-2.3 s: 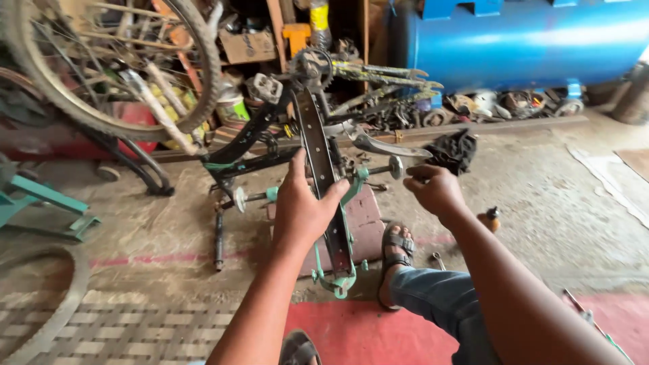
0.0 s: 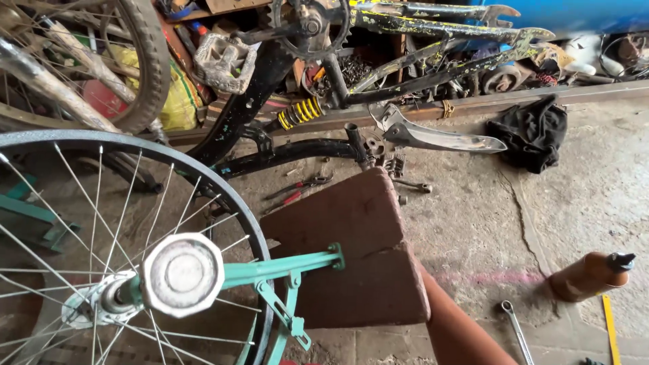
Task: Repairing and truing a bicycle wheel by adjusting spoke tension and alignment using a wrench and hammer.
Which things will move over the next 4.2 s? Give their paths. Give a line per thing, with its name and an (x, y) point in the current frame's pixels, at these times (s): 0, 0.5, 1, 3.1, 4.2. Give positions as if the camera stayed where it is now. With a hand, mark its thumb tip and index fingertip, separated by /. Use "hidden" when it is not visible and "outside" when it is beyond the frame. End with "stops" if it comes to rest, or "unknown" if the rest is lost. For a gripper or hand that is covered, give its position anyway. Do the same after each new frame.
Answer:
black spoked bicycle wheel rim: hidden hidden (203, 260) (242, 82) hidden
green truing stand with wooden base: (324, 259) (339, 275) (364, 302) hidden hidden
right hand: (398, 254)/(399, 231) (415, 274)/(414, 253) (512, 245)/(525, 239) (472, 160)/(474, 152) (384, 122)/(384, 122)

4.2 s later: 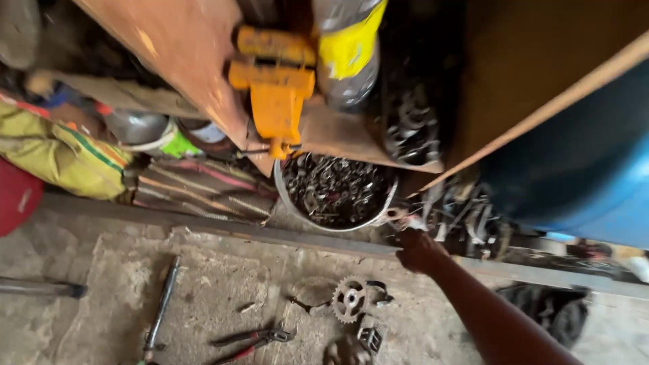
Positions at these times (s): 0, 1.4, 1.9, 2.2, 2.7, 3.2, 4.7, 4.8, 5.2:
left hand: (218, 56)/outside outside/(80, 355) outside outside unknown
right hand: (399, 253)/(398, 241) outside outside outside outside outside outside unknown

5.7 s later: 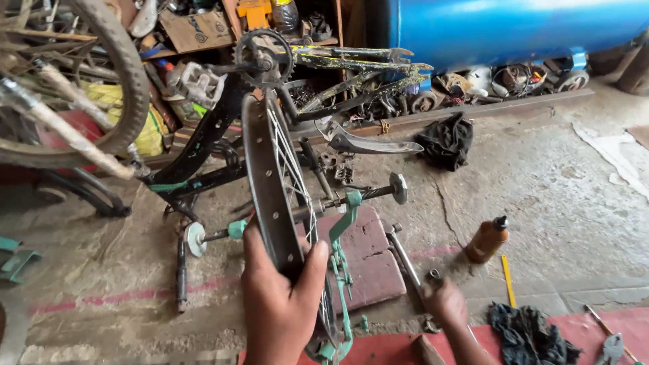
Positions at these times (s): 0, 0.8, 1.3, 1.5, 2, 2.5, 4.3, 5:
black spoked bicycle wheel rim: (286, 218) (287, 207) (285, 212) (295, 205) (263, 190) (293, 202) (272, 215) (306, 218)
green truing stand with wooden base: (347, 264) (337, 255) (338, 268) (359, 265) (341, 268) (358, 255) (316, 302) (316, 302)
left hand: (319, 247)/(282, 221) (316, 243)/(292, 217) (310, 243)/(284, 225) (314, 244)/(289, 232) (299, 228)/(284, 217) (312, 237)/(291, 230) (278, 230)/(273, 210) (320, 267)/(306, 237)
right hand: (418, 289)/(434, 286) (426, 291)/(431, 288) (428, 301)/(443, 302) (459, 257)/(490, 253) outside (421, 294)/(424, 281) unknown

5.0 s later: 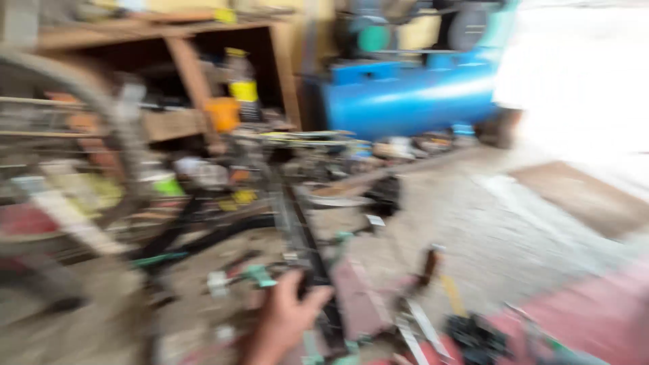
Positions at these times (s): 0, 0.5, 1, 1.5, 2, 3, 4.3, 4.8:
green truing stand with wooden base: (345, 304) (345, 304) (317, 330) (324, 323) (341, 311) stops
small wooden block: (412, 363) (412, 363) (412, 363) (412, 363) (412, 363) (412, 363) (412, 363) (411, 334)
left hand: (326, 292)/(308, 275) (333, 296)/(321, 292) (323, 307)/(304, 298) (320, 298)/(300, 318) (291, 242)/(268, 227) (333, 244)/(293, 211) (311, 262)/(296, 242) (311, 253)/(296, 236)

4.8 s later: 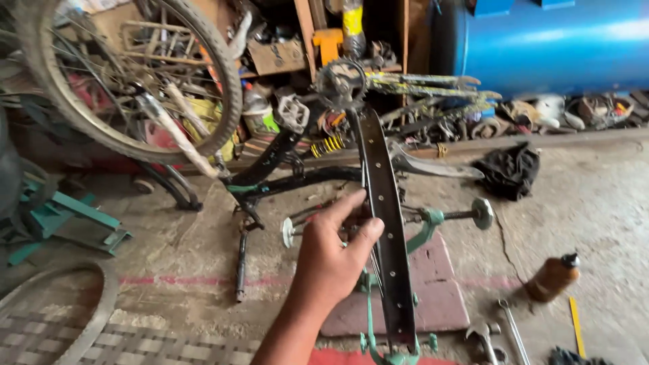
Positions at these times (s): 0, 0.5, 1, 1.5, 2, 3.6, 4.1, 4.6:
black spoked bicycle wheel rim: (385, 228) (383, 222) (394, 229) (397, 227) (399, 226) (401, 220) stops
small wooden block: (492, 363) (504, 323) hidden (315, 196) (332, 186) (343, 220) (347, 193) (359, 189)
left hand: (379, 223)/(367, 196) (374, 213)/(366, 189) (427, 217)/(416, 178) (347, 169)/(353, 169) (340, 145)/(345, 142) (361, 163)/(355, 162) (352, 167)/(362, 175) (346, 158)/(365, 168)

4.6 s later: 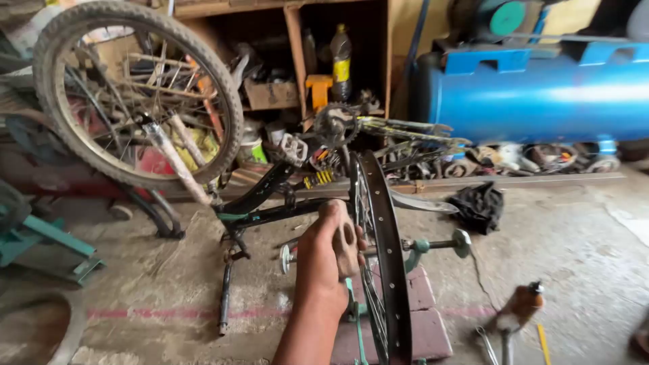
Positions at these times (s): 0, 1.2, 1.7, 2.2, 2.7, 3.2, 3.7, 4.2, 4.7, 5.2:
black spoked bicycle wheel rim: (383, 259) (387, 273) (384, 280) (363, 268) (280, 253) (293, 255) (322, 252) (366, 246) (362, 266) (358, 268)
green truing stand with wooden base: (396, 309) (396, 309) (390, 326) (334, 326) (306, 346) (348, 341) (359, 319) (359, 337) stops
steel claw hammer: hidden outside (604, 259) (620, 269) (595, 253) (577, 258) (588, 277) (581, 351) (516, 340) (507, 356)
small wooden block: (343, 240) (491, 202) (530, 217) (534, 218) (518, 213) (501, 222) (496, 224) (468, 234) (436, 244) (338, 254)
left hand: (329, 203)/(346, 213) (399, 214)/(412, 177) (375, 257)/(386, 218) (350, 210)/(344, 201) (306, 191)/(279, 175) (290, 183)/(268, 177) (328, 205)/(295, 196) (403, 227)/(349, 222) (340, 248)/(345, 250) (351, 247)/(350, 248)

